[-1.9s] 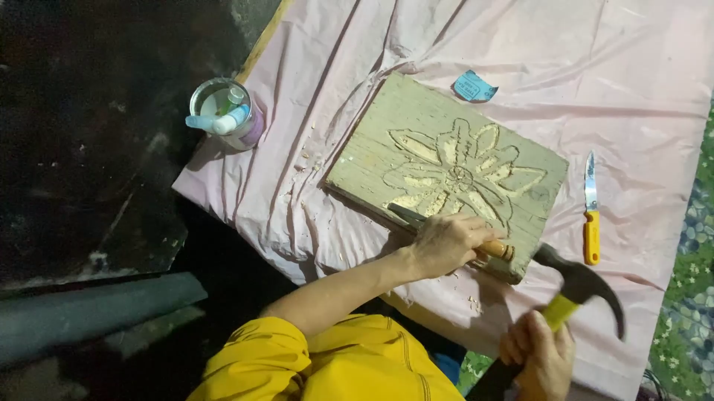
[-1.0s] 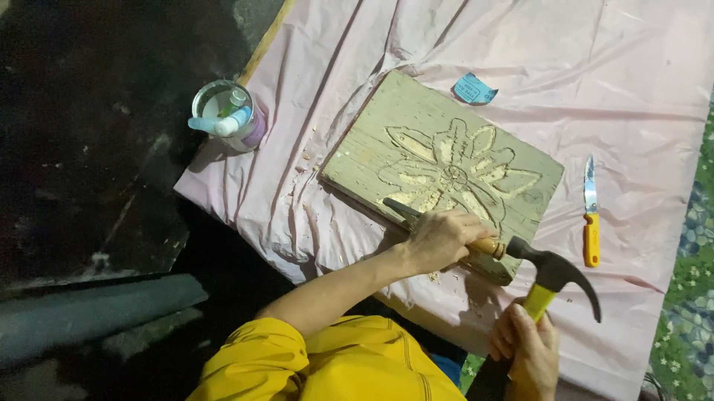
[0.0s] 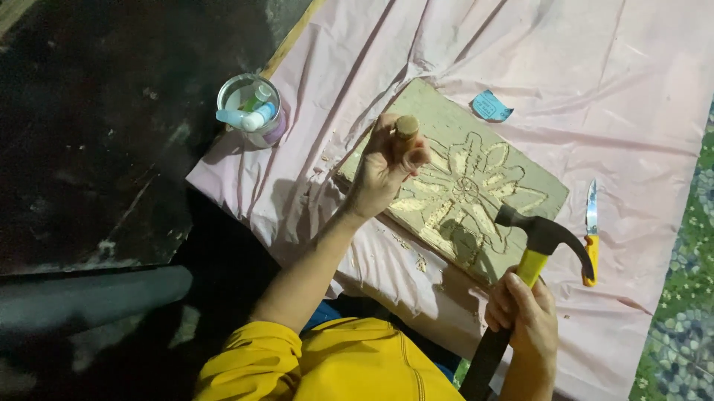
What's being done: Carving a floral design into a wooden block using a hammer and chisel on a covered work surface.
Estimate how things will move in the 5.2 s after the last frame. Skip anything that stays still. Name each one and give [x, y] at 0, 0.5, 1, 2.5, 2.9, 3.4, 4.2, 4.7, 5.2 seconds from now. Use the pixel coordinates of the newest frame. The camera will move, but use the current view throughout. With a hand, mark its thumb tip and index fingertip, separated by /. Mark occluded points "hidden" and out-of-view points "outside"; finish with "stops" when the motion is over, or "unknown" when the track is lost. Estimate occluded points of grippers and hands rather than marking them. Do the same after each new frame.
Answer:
claw hammer with yellow and black handle: [515, 295] [512, 290] [510, 287] [496, 255] [511, 192] [433, 142] [445, 157] [427, 151] [439, 154]
wooden-handled chisel: [402, 150] [389, 150] [381, 156] [366, 156] [375, 155] [374, 156] [373, 159] [369, 160] [359, 160]
left hand: [418, 154]/[412, 131] [406, 151]/[408, 131] [396, 151]/[394, 132] [385, 147]/[381, 143] [391, 151]/[387, 152] [393, 148]/[385, 154] [393, 154]/[385, 152] [385, 154]/[380, 157] [372, 148]/[367, 146]
right hand: [509, 275]/[506, 284] [506, 269]/[506, 284] [502, 270]/[502, 281] [483, 243]/[481, 245] [487, 194]/[488, 189] [408, 149]/[416, 148] [414, 168]/[409, 155] [396, 158]/[372, 104] [408, 158]/[420, 165]

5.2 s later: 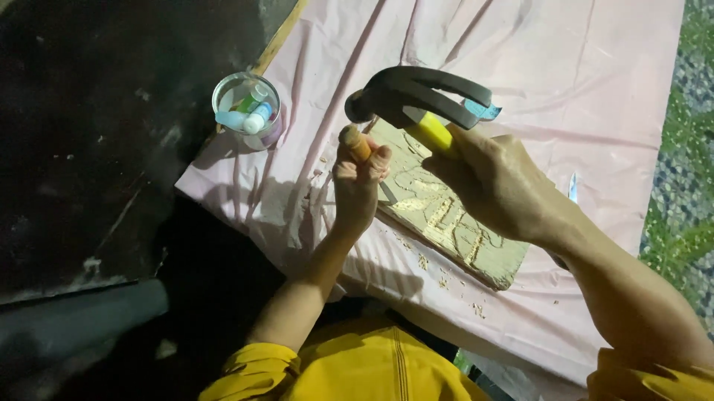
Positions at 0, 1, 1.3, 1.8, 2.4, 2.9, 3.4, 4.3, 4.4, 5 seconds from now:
claw hammer with yellow and black handle: [463, 158] [405, 142] [400, 127] [421, 119] [410, 123] [394, 131] [435, 137] [499, 262] stops
wooden-handled chisel: [369, 164] [361, 162] [359, 158] [363, 159] [361, 164] [360, 164] [357, 165] [377, 194] [375, 194] [381, 190]
left hand: [384, 152]/[376, 149] [372, 137]/[366, 145] [364, 142]/[360, 136] [365, 133]/[363, 142] [365, 139]/[360, 142] [366, 145]/[363, 142] [361, 138]/[357, 146] [422, 215]/[412, 184] [420, 211]/[412, 184] [412, 205]/[414, 192]
right hand: [431, 163]/[443, 170] [385, 149]/[396, 151] [380, 140]/[394, 143] [397, 130]/[410, 130] [385, 129]/[400, 131] [373, 142]/[383, 145] [410, 155]/[419, 153] [504, 246]/[497, 245] stops

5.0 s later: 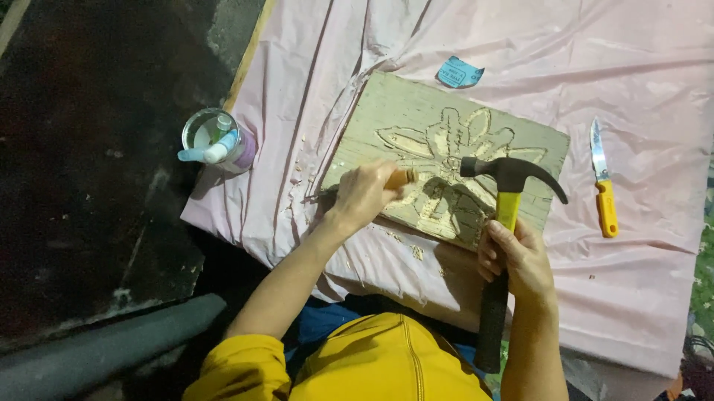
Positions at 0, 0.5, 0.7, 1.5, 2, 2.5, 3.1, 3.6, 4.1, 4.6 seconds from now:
claw hammer with yellow and black handle: [502, 239] [576, 217] [562, 207] [558, 186] stops
wooden-handled chisel: [363, 186] [340, 160] [318, 163] [305, 185] [352, 139] stops
small blue piece of sandpaper: [459, 74] [459, 74] [459, 74] [455, 69] [428, 130] [393, 211] [398, 206] [416, 200] [403, 205] [429, 198]
left hand: [397, 195]/[397, 182] [375, 146]/[362, 134] [356, 144]/[336, 138] [337, 161]/[323, 162] [379, 122]/[369, 111] stops
right hand: [492, 223]/[485, 224] [570, 192]/[559, 191] [531, 180]/[547, 185] [448, 83]/[457, 66] [469, 132]/[467, 133] [393, 225]/[388, 221] [403, 217]/[398, 216] [424, 202]/[415, 197] [407, 215]/[401, 213] [430, 202]/[426, 202]

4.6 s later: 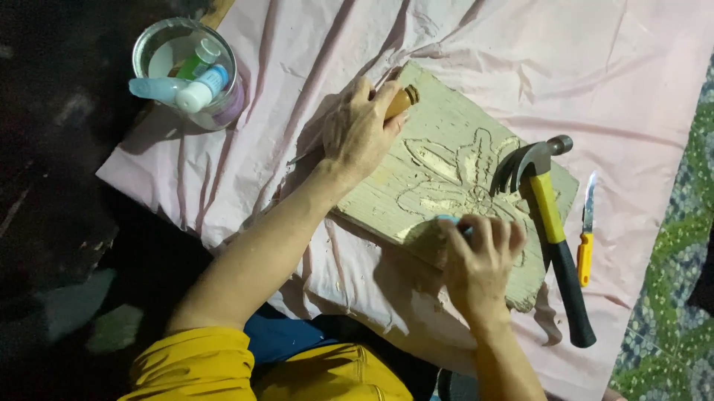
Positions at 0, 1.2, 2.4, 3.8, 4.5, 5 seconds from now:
small blue piece of sandpaper: [450, 223] [445, 221] [431, 225] [440, 225] [408, 235] [418, 232]
right hand: [449, 227]/[444, 227] [446, 222]/[434, 217] [433, 225]/[421, 223] [442, 229]/[435, 224] [406, 240]/[401, 232] [405, 240]/[407, 238]

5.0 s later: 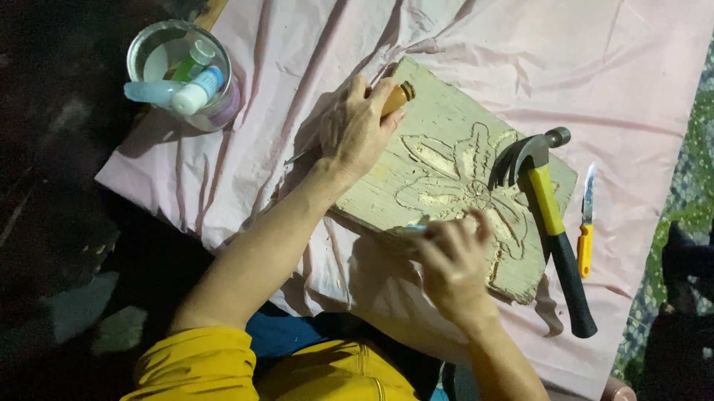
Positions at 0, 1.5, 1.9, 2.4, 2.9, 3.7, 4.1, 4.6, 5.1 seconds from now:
small blue piece of sandpaper: [416, 228] [430, 224] [434, 229] [440, 226] [438, 219] [438, 223] [433, 231] [471, 229] [422, 227]
right hand: [404, 236]/[405, 234] [437, 228]/[417, 222] [449, 238]/[416, 229] [451, 231]/[428, 228] [437, 221]/[424, 219] [440, 225]/[423, 219] [446, 240]/[417, 227] [463, 228]/[453, 222] [433, 233]/[411, 225]

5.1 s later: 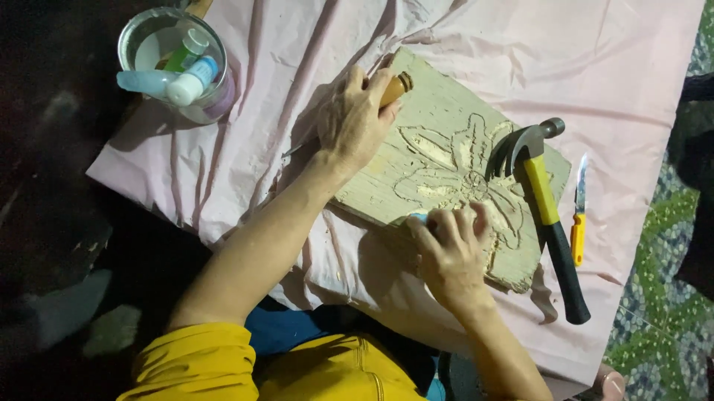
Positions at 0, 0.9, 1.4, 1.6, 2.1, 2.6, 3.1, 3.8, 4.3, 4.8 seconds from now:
wooden-handled chisel: [354, 116] [354, 116] [356, 116] [354, 115] [354, 115] [353, 115] [352, 119] [368, 192] [368, 191] [360, 170]
small blue piece of sandpaper: [421, 218] [405, 227] [451, 224] [442, 221] [421, 213] [420, 222] [493, 212] [524, 272] [486, 254] [401, 230]
left hand: [401, 108]/[389, 77] [402, 107]/[389, 78] [402, 108]/[389, 80] [403, 106]/[390, 77] [399, 107]/[389, 76] [398, 108]/[391, 80] [397, 108]/[389, 81] [401, 220]/[405, 189] [404, 213]/[409, 184] [396, 168]/[392, 149]
right hand: [432, 224]/[410, 216] [411, 231]/[398, 225] [460, 235]/[429, 215] [462, 225]/[432, 216] [433, 209]/[414, 207] [423, 233]/[415, 229] [493, 219]/[474, 209] [523, 264]/[525, 261] [493, 257]/[489, 247] [407, 235]/[411, 225]

